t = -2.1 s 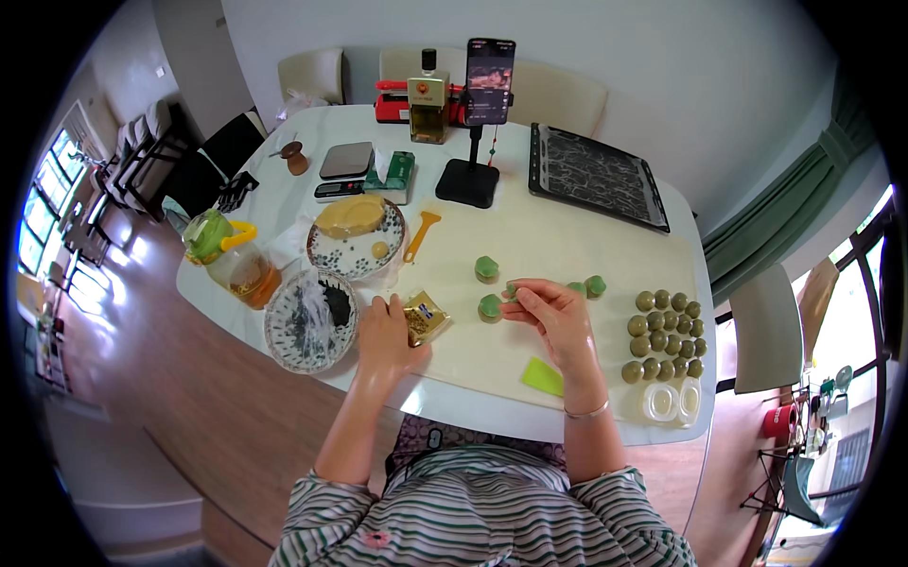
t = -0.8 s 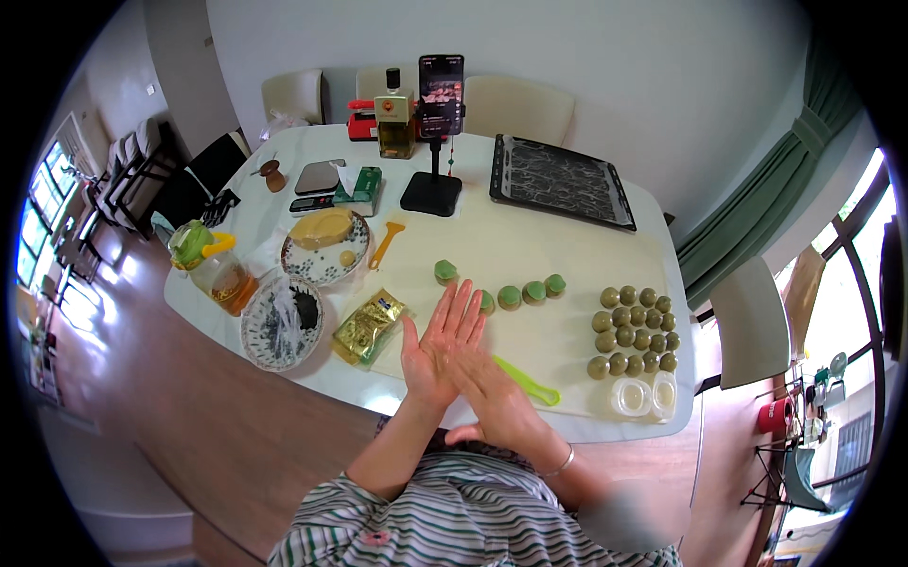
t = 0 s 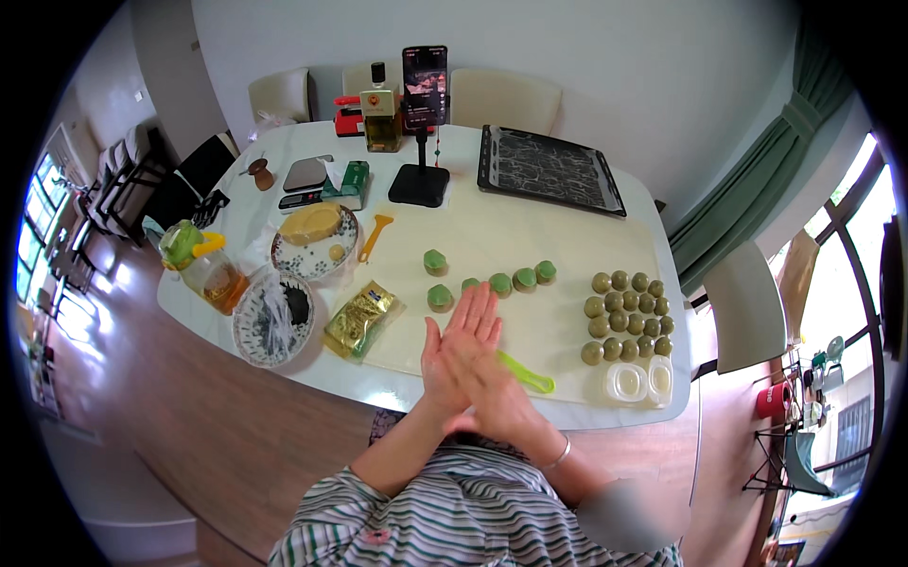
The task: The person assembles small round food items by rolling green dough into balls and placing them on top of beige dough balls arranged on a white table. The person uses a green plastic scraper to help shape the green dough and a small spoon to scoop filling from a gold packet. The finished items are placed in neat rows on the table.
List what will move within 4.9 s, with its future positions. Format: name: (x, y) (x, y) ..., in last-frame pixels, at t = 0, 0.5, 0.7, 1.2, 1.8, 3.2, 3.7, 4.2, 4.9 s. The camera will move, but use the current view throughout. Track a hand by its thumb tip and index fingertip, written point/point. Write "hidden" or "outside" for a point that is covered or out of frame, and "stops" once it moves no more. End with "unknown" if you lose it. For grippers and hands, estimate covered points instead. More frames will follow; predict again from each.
small piece of green dough: hidden hidden hidden (474, 359) hidden hidden hidden (458, 371) (487, 362)
right hand: (439, 434)/(452, 346) (442, 465)/(444, 378) (451, 446)/(464, 360) (529, 399)/(493, 337) (464, 466)/(463, 386) (466, 458)/(464, 385) (454, 418)/(454, 370) (476, 393)/(477, 359) (488, 371)/(490, 349)

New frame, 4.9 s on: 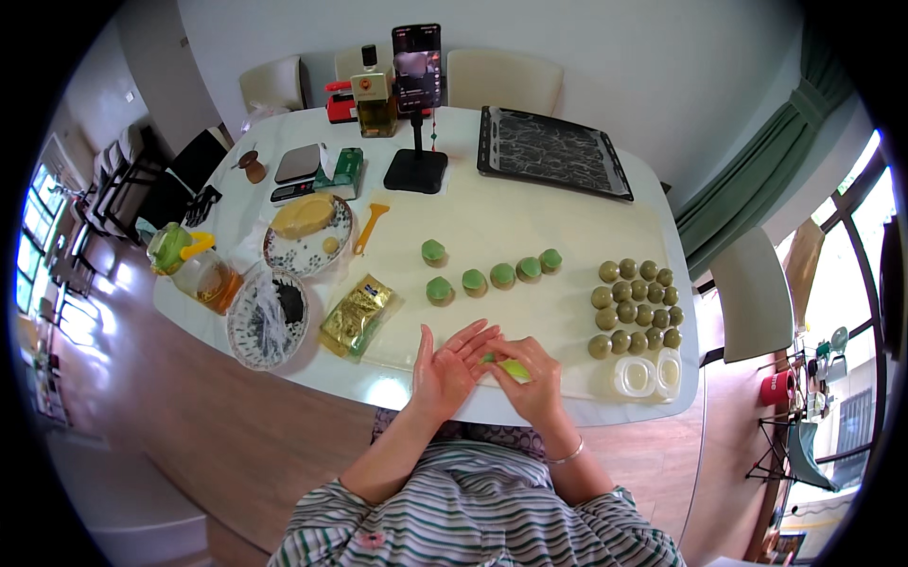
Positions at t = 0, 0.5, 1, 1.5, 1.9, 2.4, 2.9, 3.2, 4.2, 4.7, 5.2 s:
green plastic scraper: (514, 369) (514, 369) (514, 369) (514, 369) (514, 369) (514, 369) (514, 369) (516, 362) (559, 352) (518, 358) (509, 355)
small piece of green dough: (490, 359) (457, 384) (465, 379) (454, 382) (454, 383) (454, 383) (489, 358) (473, 351) (485, 349) hidden hidden
left hand: (425, 325)/(483, 321) (425, 325)/(484, 307) (421, 325)/(474, 306) (424, 325)/(477, 308) (415, 322)/(464, 297) (412, 327)/(464, 304) (473, 356)/(494, 351) (465, 358)/(468, 344) (480, 353)/(482, 337) (489, 378)/(492, 349) (494, 388)/(492, 354)
right hand: (490, 367)/(492, 345) (466, 390)/(463, 377) (465, 393)/(467, 377) (462, 389)/(461, 372) (444, 437)/(444, 377) (462, 419)/(457, 381) (497, 370)/(493, 356) (518, 365)/(518, 350) (560, 365)/(560, 341) (507, 372)/(508, 342) (504, 371)/(504, 344)

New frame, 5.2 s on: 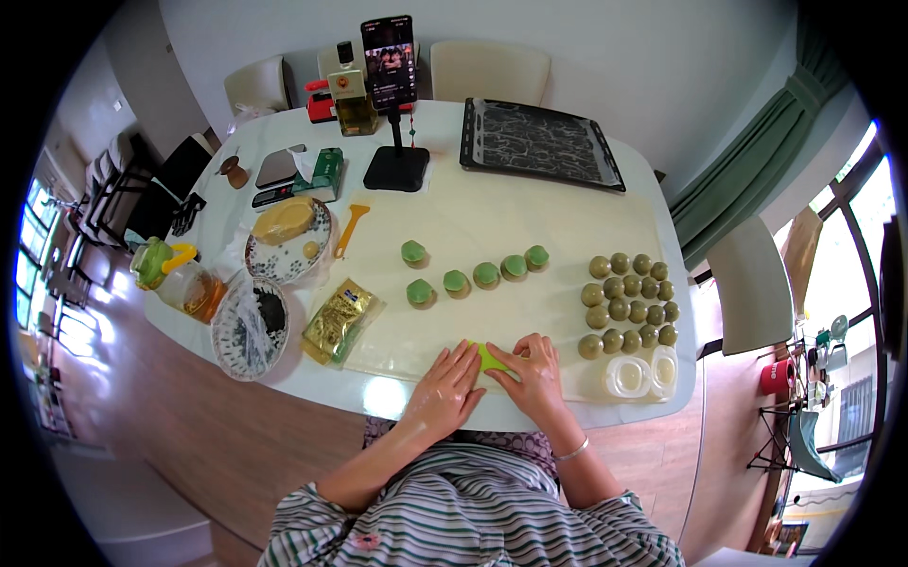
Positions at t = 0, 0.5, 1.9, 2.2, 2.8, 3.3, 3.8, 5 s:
green plastic scraper: (492, 361) (493, 360) (471, 355) (456, 369) (466, 389) (497, 372) (509, 372) (509, 372)
small piece of green dough: hidden hidden hidden hidden (431, 359) (443, 353) (503, 367) (516, 394)
left hand: (482, 391)/(479, 357) (488, 400)/(479, 361) (393, 304)/(443, 269) (387, 315)/(445, 272) (374, 314)/(434, 271) (397, 290)/(472, 265) (476, 295)/(543, 290) (537, 341)/(553, 335)
right hand: (491, 373)/(491, 346) (495, 377)/(491, 351) (493, 366)/(473, 350) (472, 395)/(464, 369) (481, 418)/(472, 389) (510, 384)/(509, 364) (526, 373)/(522, 353) (532, 405)/(524, 380)

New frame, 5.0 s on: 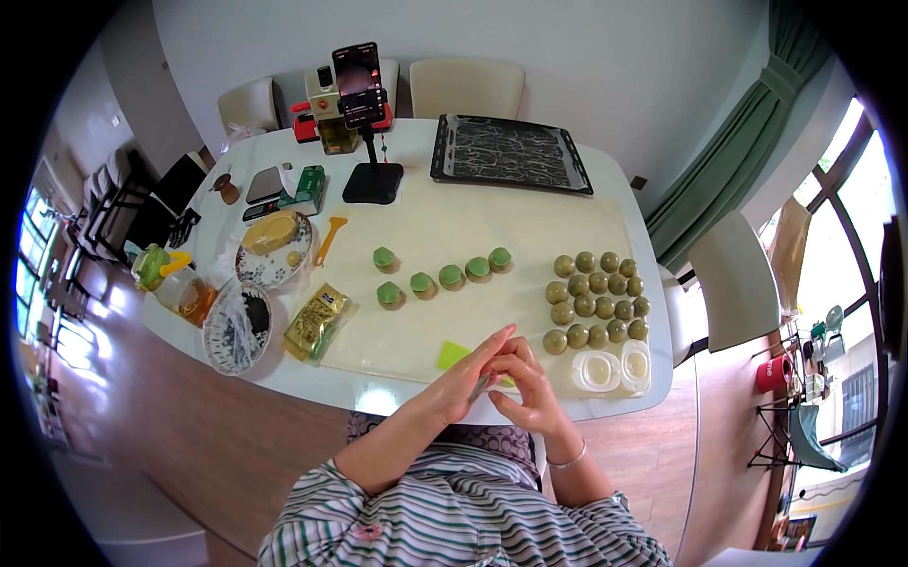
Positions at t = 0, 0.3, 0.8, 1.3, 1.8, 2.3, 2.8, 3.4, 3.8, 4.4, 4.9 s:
small piece of green dough: (480, 386) (479, 387) (479, 380) (528, 287) (499, 261) (326, 281) (355, 302) (405, 340) (420, 345) (428, 349) (425, 353)
beige dough ball: (563, 265) (563, 265) (563, 265) (561, 267) (549, 231) (418, 251) (411, 250) stops
left hand: (496, 333)/(517, 330) (492, 329)/(523, 335) (485, 314)/(529, 331) (525, 231)/(538, 259) (484, 198)/(516, 214) (295, 233)/(351, 219) (328, 252)/(387, 243) (395, 282)/(436, 278) (410, 286)/(447, 283) (416, 286)/(456, 285) (417, 289)/(456, 287)
right hand: (495, 396)/(485, 371) (501, 396)/(486, 371) (541, 336)/(532, 314) (566, 276)/(553, 260) (550, 244)/(542, 221) (424, 261)/(411, 243) (423, 242)/(414, 221) (411, 349)/(400, 320) (423, 357)/(415, 329) (430, 360)/(428, 335) (426, 359)/(427, 339)

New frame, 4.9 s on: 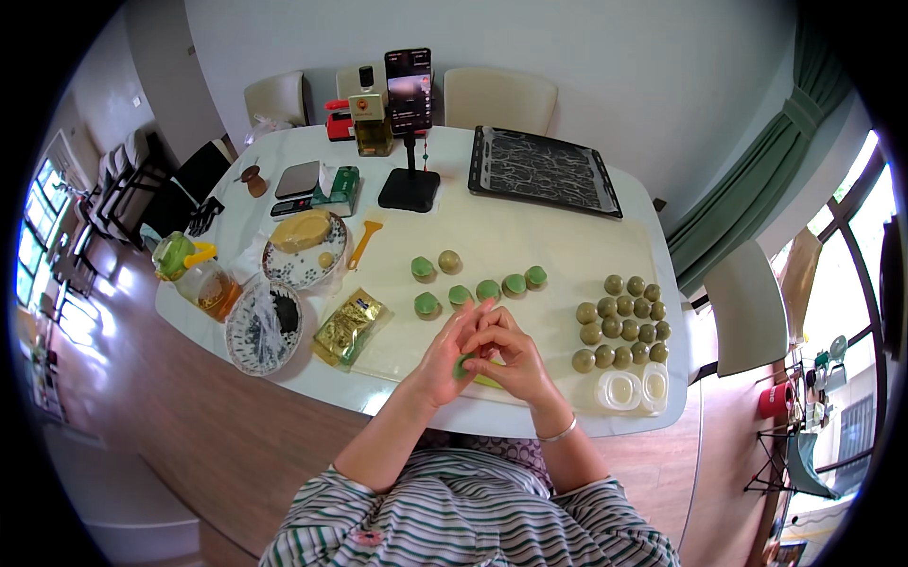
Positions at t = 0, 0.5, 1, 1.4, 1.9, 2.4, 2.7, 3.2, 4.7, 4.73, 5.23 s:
small piece of green dough: (463, 366) (458, 366) (461, 371) (463, 370) (463, 374) (464, 386) (483, 366) (451, 261) stops
left hand: (459, 303)/(494, 302) (462, 302)/(492, 304) (466, 300)/(506, 305) (469, 298)/(510, 305) (472, 297)/(519, 302) (451, 284)/(534, 307) (452, 288)/(508, 298) (431, 256)/(437, 234) (444, 263)/(445, 256) (443, 263)/(445, 255) (450, 259)/(455, 250)
right hand: (464, 372)/(466, 353) (461, 367)/(467, 351) (471, 371)/(475, 362) (471, 375)/(474, 360) (472, 378)/(474, 372) (479, 392)/(478, 388) (488, 365)/(487, 351) (458, 257)/(459, 255) stops

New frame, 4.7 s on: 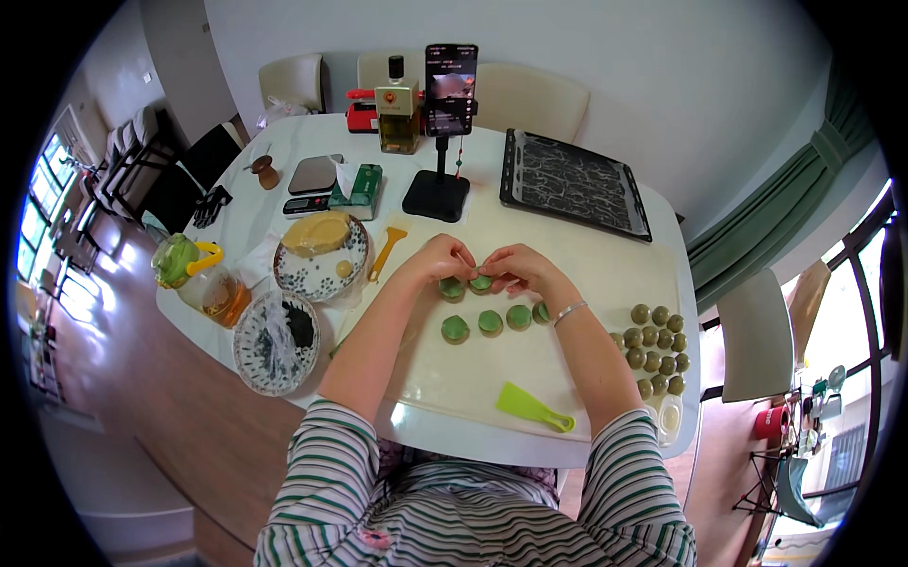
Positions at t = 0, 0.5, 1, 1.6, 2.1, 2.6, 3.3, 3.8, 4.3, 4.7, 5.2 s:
gold foil packet: (336, 349) (336, 349) (336, 349) (336, 349) (336, 349) (382, 336) (382, 361) (364, 414) (371, 410) (382, 401) (381, 370)
left hand: (469, 277)/(471, 268) (477, 274)/(482, 264) (477, 280)/(477, 269) (471, 261)/(469, 261) (468, 256)/(466, 253) (400, 362)/(354, 310) (399, 383)/(352, 317) (406, 406)/(351, 367) (411, 408)/(368, 368) (412, 397)/(381, 357) (388, 398)/(364, 328)
right hand: (482, 270)/(486, 271) (484, 274)/(489, 273) (483, 273)/(487, 273) (483, 263)/(491, 274) (482, 273)/(486, 275) (497, 371)/(498, 370) (499, 403)/(500, 392) (403, 430)/(387, 422) (389, 408)/(378, 391) (396, 395)/(383, 379) (443, 357)/(435, 355)

